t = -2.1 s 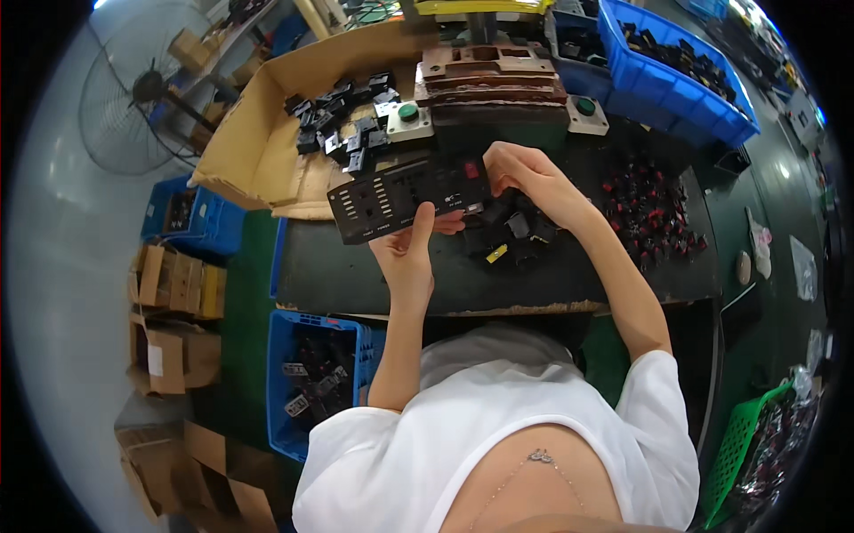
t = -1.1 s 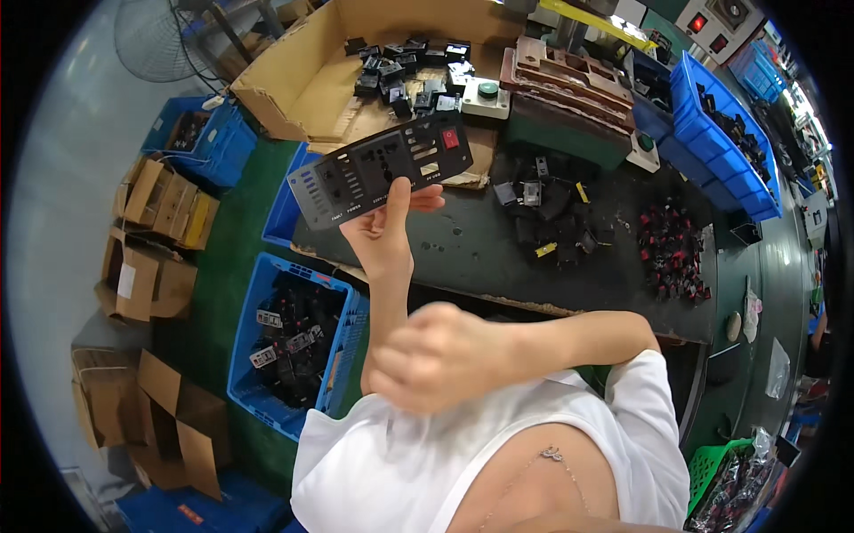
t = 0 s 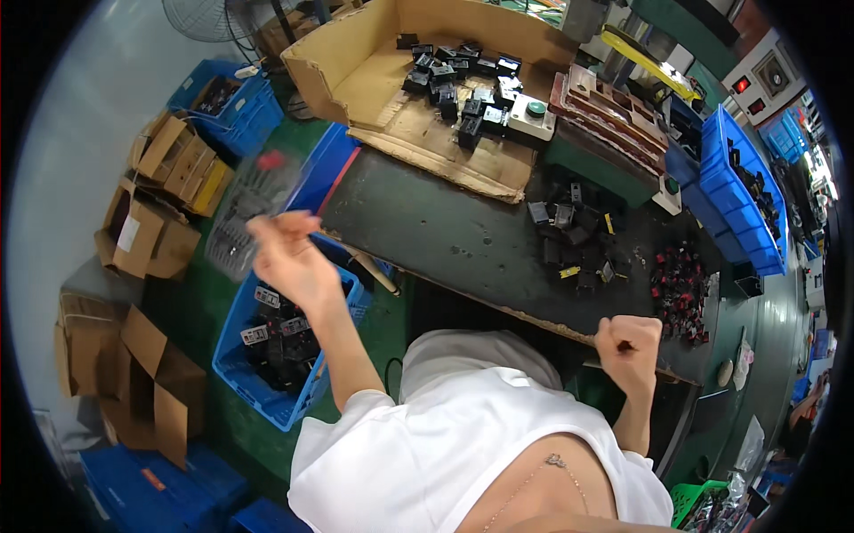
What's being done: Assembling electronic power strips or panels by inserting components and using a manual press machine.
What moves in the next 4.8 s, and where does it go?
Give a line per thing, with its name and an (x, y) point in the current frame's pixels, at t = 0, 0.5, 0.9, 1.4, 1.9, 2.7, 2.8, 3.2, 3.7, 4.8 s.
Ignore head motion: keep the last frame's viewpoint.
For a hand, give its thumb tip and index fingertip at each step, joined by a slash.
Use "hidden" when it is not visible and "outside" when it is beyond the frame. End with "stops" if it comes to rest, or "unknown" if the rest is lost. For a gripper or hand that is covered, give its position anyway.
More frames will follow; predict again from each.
black slotted faceplate: hidden hidden hidden hidden hidden hidden hidden hidden (582, 201) (621, 86)
black square power socket: hidden hidden (439, 104) (431, 114) (434, 123) (430, 102) (431, 101) (435, 102) (434, 94) (447, 79)
black module with yellow label: (607, 224) (607, 224) (607, 224) (607, 224) (537, 216) (529, 212) stops
left hand: (251, 230)/(286, 213) (404, 119)/(413, 99) (422, 104)/(453, 93) (436, 127)/(433, 107) (439, 140)/(429, 112) (434, 120)/(442, 90) (434, 119)/(443, 88) (438, 119)/(447, 90) (437, 108)/(447, 80) (445, 92)/(441, 63)
right hand: (603, 321)/(621, 345) (636, 224)/(641, 221) (603, 211)/(600, 201) (584, 196)/(580, 188) (554, 216)/(551, 203) (588, 216)/(596, 201) (586, 214)/(591, 195) (565, 212)/(560, 195) (589, 214)/(593, 202) (631, 118)/(631, 101)

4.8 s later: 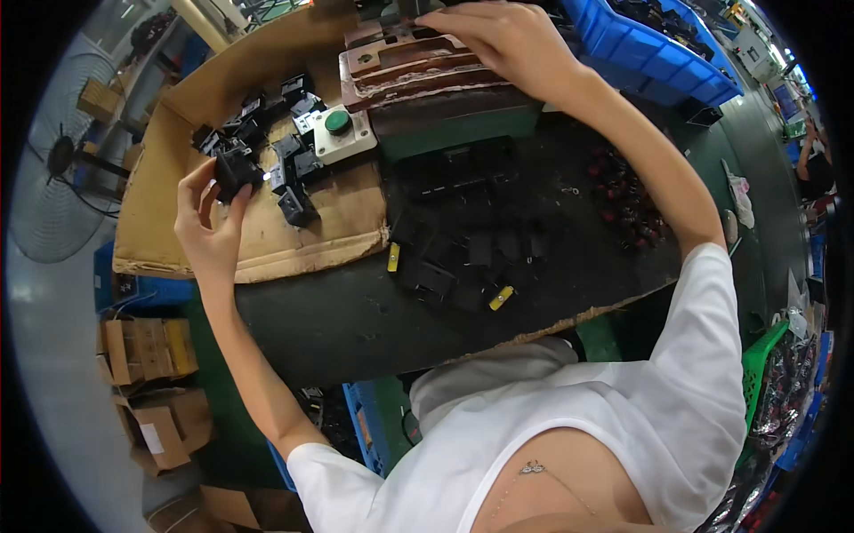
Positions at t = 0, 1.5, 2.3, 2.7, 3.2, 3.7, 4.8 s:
black slotted faceplate: (407, 16) (445, 29) stops
black square power socket: (235, 171) (411, 30) (429, 25) stops
red rocker switch: hidden hidden (602, 106) (584, 63) (481, 10) (477, 19) (473, 19)
small black USB module: hidden hidden (503, 214) (411, 73) (380, 36) (382, 30) (387, 29)
left hand: (242, 185)/(217, 162) (405, 29)/(408, 15) (494, 226)/(528, 202) (390, 81)/(390, 58) (375, 33)/(370, 22) (384, 35)/(372, 24) (334, 115)/(323, 115)
right hand: (450, 42)/(436, 22) (619, 111)/(617, 104) (613, 109)/(596, 94) (611, 57)/(584, 61) (490, 7)/(494, 11) (480, 18)/(486, 12) (562, 83)/(565, 76)

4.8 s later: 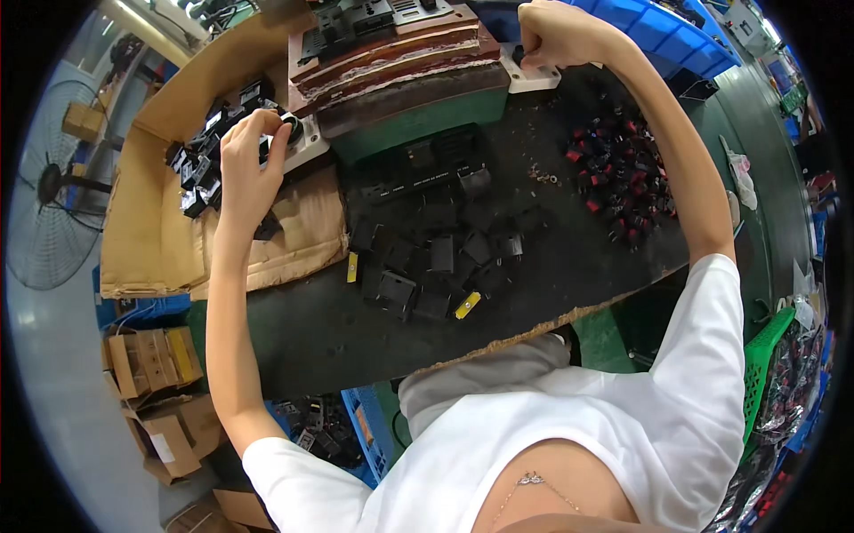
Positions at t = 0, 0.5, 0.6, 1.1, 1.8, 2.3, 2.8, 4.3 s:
black slotted faceplate: (383, 17) (386, 17) (387, 17) (390, 17) (408, 158) (391, 153) (389, 152) (400, 131)
black square power socket: (370, 15) (372, 16) (373, 16) (375, 17) (379, 69) (384, 135) (382, 133) (399, 122)
red rocker switch: (427, 3) (427, 4) (427, 4) (428, 5) (451, 53) (476, 114) (468, 113) (484, 119)
small black USB module: (331, 27) hidden hidden hidden hidden (330, 157) (325, 153) (340, 129)
left hand: (286, 125)/(275, 126) (288, 123)/(275, 126) (281, 108)/(269, 113) (377, 43)/(362, 9) (370, 185)/(346, 127) (338, 179)/(314, 180) (332, 177)/(310, 176) (231, 151)/(295, 148)
right hand: (532, 61)/(536, 53) (530, 64)/(542, 59) (532, 65)/(544, 59) (534, 65)/(546, 59) (458, 138)/(458, 113) (485, 137)/(482, 124) (481, 137)/(474, 119) (492, 100)/(485, 112)

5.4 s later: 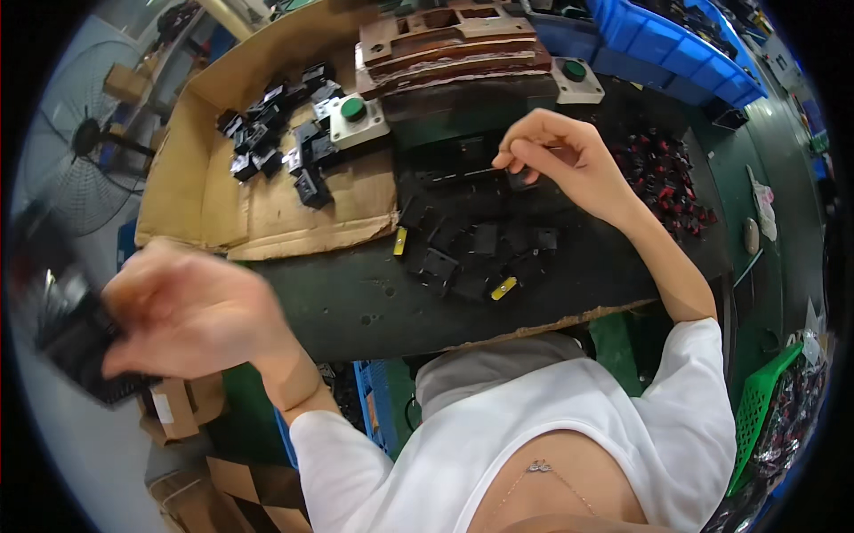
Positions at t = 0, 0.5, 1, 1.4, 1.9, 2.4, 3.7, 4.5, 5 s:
black slotted faceplate: hidden (456, 156) (459, 152) (447, 127) (426, 26) (451, 22) stops
black square power socket: hidden (316, 188) (324, 143) (269, 118) (272, 127) (264, 132) (426, 14) (435, 17) (442, 18)
red rocker switch: hidden hidden hidden hidden hidden hidden (633, 120) (624, 92) (619, 86)
left hand: (139, 349)/(129, 273) (303, 177)/(289, 151) (303, 157)/(312, 132) (239, 123)/(264, 108) (272, 125)/(271, 112) (247, 125)/(272, 116) (421, 17)/outside (459, 41)/(479, 26) (491, 183)/(531, 180)
right hand: (521, 145)/(507, 144) (491, 177)/(483, 158) (485, 161)/(485, 152) (473, 122)/(462, 109) (445, 29)/(454, 19) (584, 45)/(577, 36) (631, 129)/(625, 117) (621, 104)/(617, 85) (627, 87)/(609, 68)

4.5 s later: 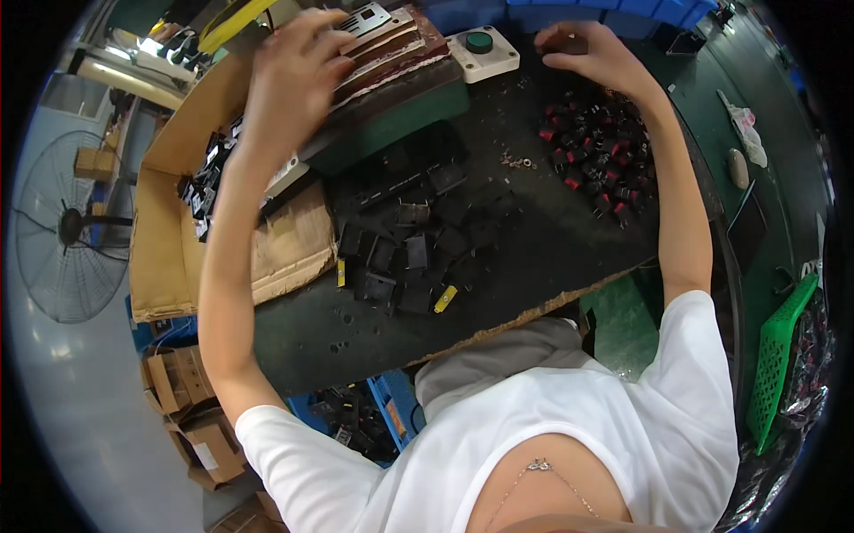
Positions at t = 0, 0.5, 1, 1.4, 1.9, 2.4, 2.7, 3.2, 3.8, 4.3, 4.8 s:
black slotted faceplate: (358, 24) (358, 24) (358, 24) (358, 24) (358, 24) (358, 24) (358, 24) (358, 24) (358, 24) (358, 24) (331, 43)
red rocker switch: (550, 45) (529, 43) (507, 50) (456, 59) (371, 9) (376, 12) (381, 13) (360, 18) (360, 18) (360, 18) hidden
small black USB module: hidden hidden (422, 137) (285, 93) (281, 65) (286, 59) (285, 63) (282, 70) stops
left hand: (341, 60)/(355, 36) (421, 189)/(464, 173) (433, 163)/(434, 127) (300, 102)/(276, 87) (280, 64)/(279, 51) (287, 60)/(286, 49) (290, 65)/(284, 53) (269, 153)/(262, 151) (274, 154)/(270, 157) (288, 189)/(289, 165) (323, 203)/(318, 182)
right hand: (549, 59)/(541, 40) (536, 40)/(515, 26) (510, 70)/(500, 37) (460, 76)/(457, 47) (375, 2)/outside (372, 6)/outside (379, 12)/(377, 6) outside (495, 45)/(503, 40) (503, 46)/(508, 40) (372, 23)/(366, 7)

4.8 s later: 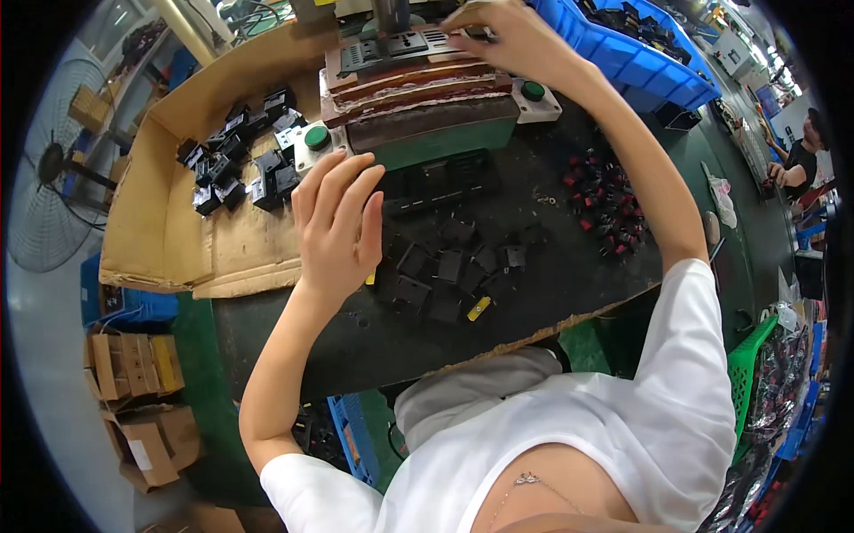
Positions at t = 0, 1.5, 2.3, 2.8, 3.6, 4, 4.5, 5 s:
black slotted faceplate: (407, 48) (429, 164) (432, 168) (435, 168) (425, 176) (408, 188) (137, 367) hidden
black square power socket: (406, 44) (436, 147) (425, 155) (431, 161) (421, 168) (408, 181) (135, 370) hidden
red rocker switch: hidden (505, 140) (490, 149) (495, 162) (489, 170) (476, 188) (111, 331) hidden
small black USB module: (367, 52) (370, 156) (364, 169) (381, 163) (371, 166) (353, 178) hidden hidden
left hand: (375, 193)/(382, 170) (368, 199)/(370, 194) (350, 192)/(348, 181) (334, 174)/(355, 209) (334, 181)/(378, 223) (397, 198)/(418, 230) (154, 413)/(168, 385) (229, 268)/(219, 245)
right hand: (457, 44)/(451, 27) (493, 159)/(484, 104) (509, 158)/(504, 142) (508, 155)/(512, 178) (508, 161)/(522, 194) (494, 181)/(498, 206) (483, 196)/(472, 190) (470, 191)/(463, 177)

